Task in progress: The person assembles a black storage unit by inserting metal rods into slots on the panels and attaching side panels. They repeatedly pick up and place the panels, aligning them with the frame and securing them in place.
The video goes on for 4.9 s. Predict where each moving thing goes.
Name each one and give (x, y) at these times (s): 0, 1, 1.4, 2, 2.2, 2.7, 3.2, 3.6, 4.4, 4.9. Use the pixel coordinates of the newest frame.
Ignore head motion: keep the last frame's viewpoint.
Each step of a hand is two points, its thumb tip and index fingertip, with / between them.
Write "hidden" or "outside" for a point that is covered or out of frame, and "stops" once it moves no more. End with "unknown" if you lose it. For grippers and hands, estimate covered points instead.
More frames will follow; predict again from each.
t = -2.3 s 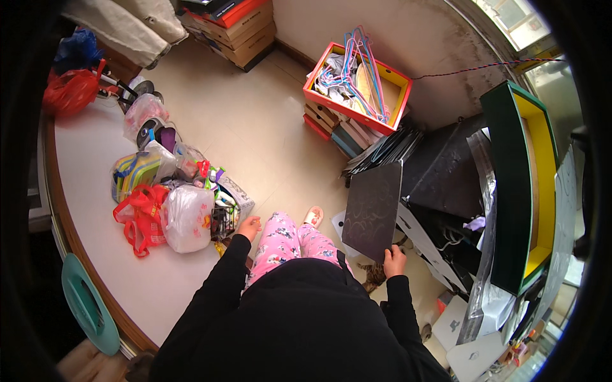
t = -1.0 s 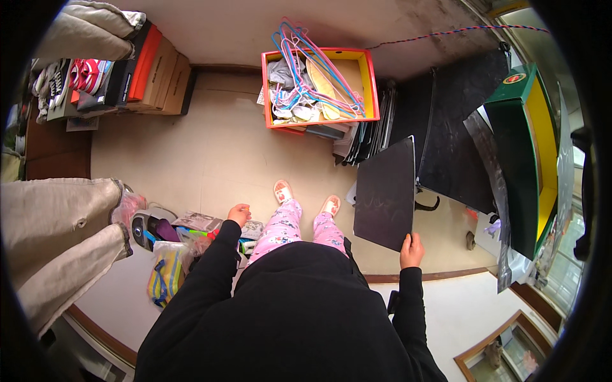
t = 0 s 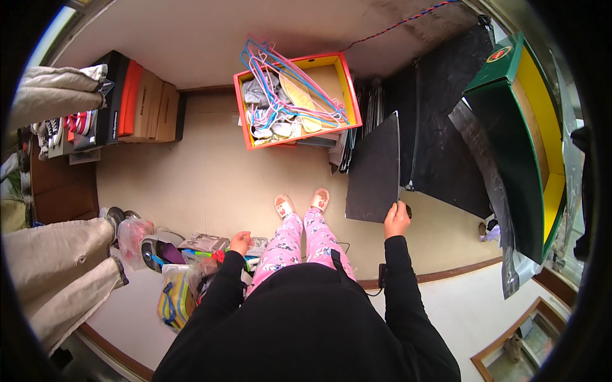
black square panel: (375, 172) (367, 120) (364, 122) (365, 124) (365, 124) (362, 132) hidden hidden hidden hidden
left hand: (248, 235)/(250, 232) (268, 246)/(269, 245) (273, 235)/(274, 233) (274, 236)/(276, 234) (273, 236)/(274, 234) (271, 238)/(273, 237) (269, 243)/(271, 241) (270, 246)/(272, 244) (269, 242)/(271, 240) (313, 186)/(315, 184)
right hand: (395, 206)/(397, 202) (364, 143)/(365, 142) (361, 147)/(362, 148) (361, 146)/(362, 147) (358, 148)/(362, 148) (350, 187)/(350, 188) (347, 176)/(348, 176) stops

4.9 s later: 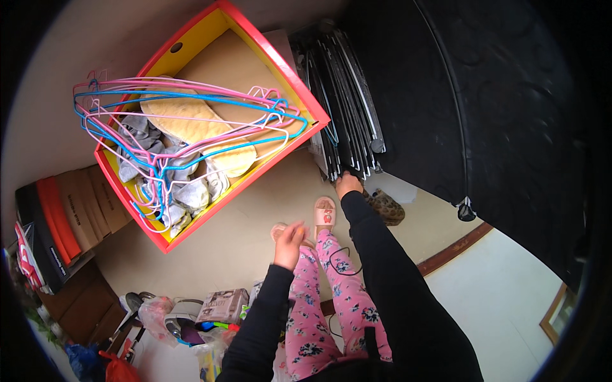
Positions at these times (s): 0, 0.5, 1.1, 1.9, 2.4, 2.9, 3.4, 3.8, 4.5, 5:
black swirl-patterned panel: hidden hidden hidden (336, 116) (336, 116) (336, 123) (333, 111) (331, 113) (332, 116) (341, 144)
light blue wire hanger: (323, 119) (323, 119) (318, 90) (313, 115) (314, 117) (317, 120) (314, 118) (312, 114) (312, 116) (312, 101)
left hand: (300, 230)/(302, 222) (336, 161)/(324, 146) (329, 128)/(323, 126) (313, 179)/(312, 174) (307, 183)/(308, 175) (309, 183)/(310, 177) (308, 183)/(309, 175) (305, 184)/(303, 184) (308, 181)/(304, 184) (318, 168)/(313, 172)
right hand: (339, 177)/(346, 175) (339, 176)/(340, 177) (342, 178)/(346, 176) (346, 174)/(349, 171) (342, 180)/(344, 171) (341, 180)/(343, 180) (343, 172)/(344, 165) (342, 168)/(339, 164) (342, 173)/(345, 178) (361, 204)/(367, 216)

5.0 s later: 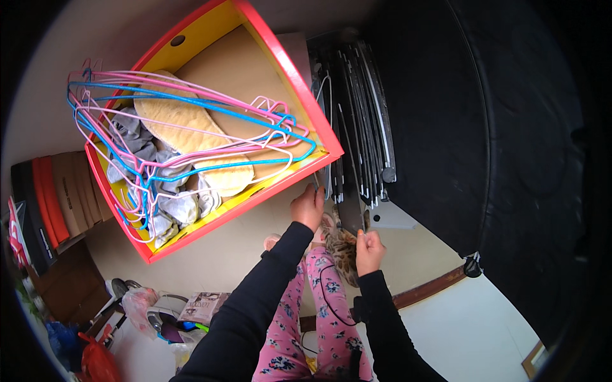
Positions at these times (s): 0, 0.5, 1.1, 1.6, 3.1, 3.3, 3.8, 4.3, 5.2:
black swirl-patterned panel: (351, 172) (340, 219) (347, 242) (373, 275) outside outside outside (503, 367) hidden
round black connector: hidden hidden hidden hidden (464, 339) (465, 324) (488, 344) (494, 333) (546, 319)
left hand: (321, 188)/(315, 191) (332, 159)/(323, 147) (336, 164)/(330, 167) (308, 214)/(308, 209) outside outside outside (466, 378)/(468, 362) (552, 318)/(553, 309)
right hand: (361, 232)/(366, 245) (387, 267)/(389, 276) (417, 294)/(415, 300) (460, 326)/(454, 326) (449, 335)/(453, 323) (473, 329)/(469, 316) (495, 342)/(490, 340) (500, 333)/(495, 330) (547, 321)/(547, 318)

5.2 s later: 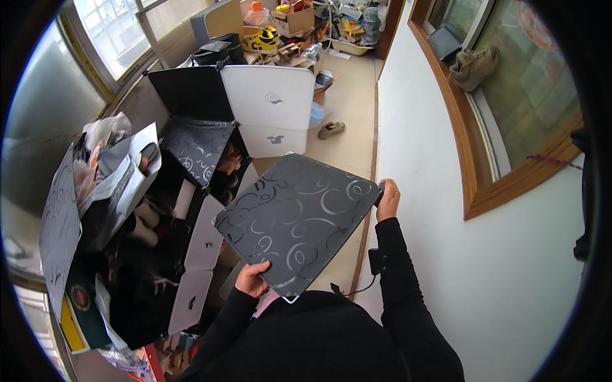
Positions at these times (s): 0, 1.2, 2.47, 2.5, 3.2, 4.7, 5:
black swirl-patterned panel: (296, 220) (317, 163) (314, 160) (313, 162) (303, 164) (291, 174) (287, 177)
round black connector: (382, 187) (388, 131) (384, 129) (383, 129) (389, 130) hidden hidden
left hand: (267, 263)/(273, 250) (285, 197)/(293, 190) (281, 194)/(289, 188) (281, 194)/(289, 189) (271, 198)/(279, 190) (275, 203)/(280, 200) (274, 206)/(279, 202)
right hand: (390, 181)/(380, 186) (396, 125)/(389, 131) (390, 126)/(386, 130) (389, 125)/(386, 130) (390, 121)/(384, 126) (485, 154)/(483, 145) (475, 152)/(479, 149)

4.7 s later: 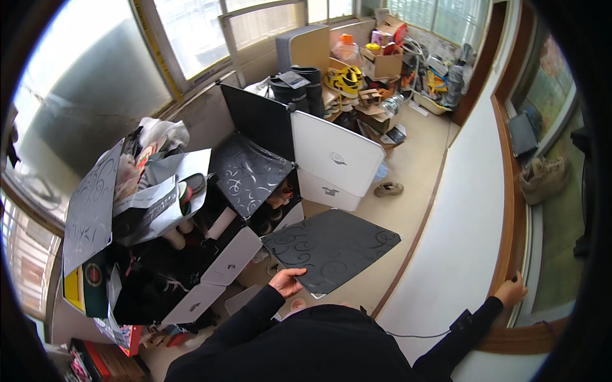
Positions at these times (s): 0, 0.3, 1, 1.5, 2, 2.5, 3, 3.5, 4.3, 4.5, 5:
black swirl-patterned panel: (328, 248) (323, 250) (313, 245) (298, 235) (299, 229) (302, 198) (292, 190) (288, 185) (268, 183) (266, 183) (266, 178)
left hand: (302, 271)/(308, 269) (300, 272)/(306, 270) (310, 266)/(315, 262) (304, 269)/(303, 260) (324, 247)/(323, 241) (330, 197)/(326, 199) (255, 226)/(238, 215) (247, 218)/(247, 221) (238, 223)/(238, 224) stops
right hand: (517, 284)/(520, 273) (509, 278)/(515, 275) (408, 256)/(409, 245) (377, 246)/(375, 246) (358, 250)/(354, 235) (360, 211)/(360, 216) (344, 179)/(347, 187) (325, 157)/(326, 162) (295, 153)/(297, 152) (293, 152)/(295, 152) (293, 146)/(294, 143)

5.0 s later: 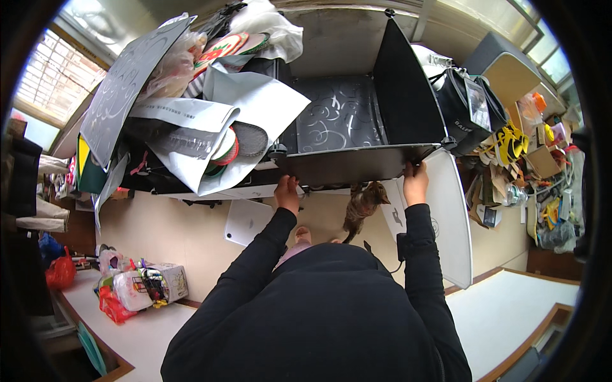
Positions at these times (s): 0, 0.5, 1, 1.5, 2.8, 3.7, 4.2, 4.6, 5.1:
black swirl-patterned panel: (354, 164) (357, 165) (355, 168) (350, 182) (311, 216) (208, 287) (204, 302) (217, 304) (247, 298)
left hand: (291, 178)/(291, 175) (291, 177)/(291, 175) (290, 180)/(293, 181) (281, 202)/(282, 200) (241, 247)/(239, 244) (197, 288)/(192, 288) (196, 302)/(193, 302) (212, 307)/(208, 305) (237, 299)/(235, 297)
right hand: (409, 164)/(413, 161) (405, 165)/(413, 161) (407, 168)/(414, 164) (415, 169)/(414, 172) (363, 205)/(365, 201) (357, 269)/(361, 259) (357, 255)/(361, 256) (373, 273)/(373, 274) (382, 294)/(383, 295)

